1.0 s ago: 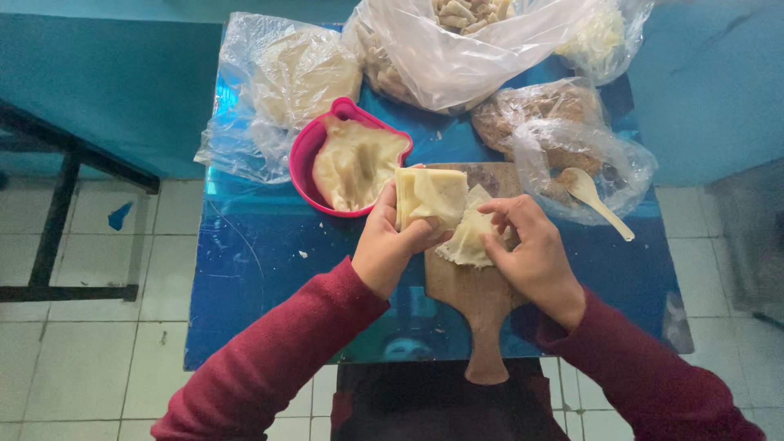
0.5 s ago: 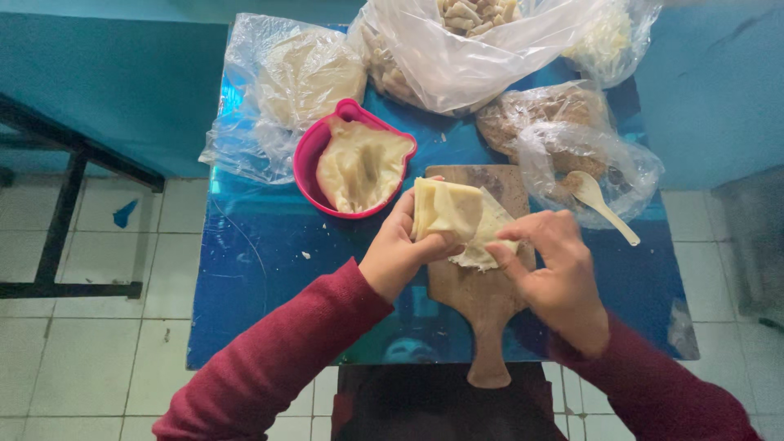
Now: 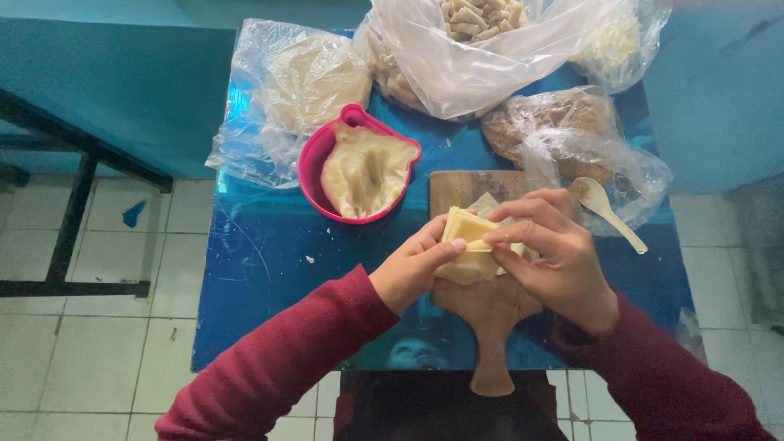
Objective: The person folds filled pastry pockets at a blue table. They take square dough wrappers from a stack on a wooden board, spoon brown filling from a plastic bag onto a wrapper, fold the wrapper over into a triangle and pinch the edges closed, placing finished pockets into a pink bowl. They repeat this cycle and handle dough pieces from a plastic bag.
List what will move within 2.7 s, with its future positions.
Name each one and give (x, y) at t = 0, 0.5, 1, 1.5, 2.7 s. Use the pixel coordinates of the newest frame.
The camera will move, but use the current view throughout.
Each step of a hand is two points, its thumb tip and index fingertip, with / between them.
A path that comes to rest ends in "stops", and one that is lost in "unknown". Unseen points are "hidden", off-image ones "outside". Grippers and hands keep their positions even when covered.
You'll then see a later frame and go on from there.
stack of square dough wrappers: (467, 247) (465, 261) (464, 241) (432, 204) (437, 211)
single thin dough wrapper: hidden (482, 256) (502, 267) (476, 282) (484, 255)
left hand: (458, 240)/(476, 218) (465, 247)/(486, 228) (451, 228)/(470, 210) (412, 201)/(420, 171) (417, 206)/(427, 178)
right hand: (494, 250)/(490, 236) (498, 250)/(487, 233) (534, 267)/(548, 260) (478, 284)/(473, 257) (499, 252)/(507, 211)

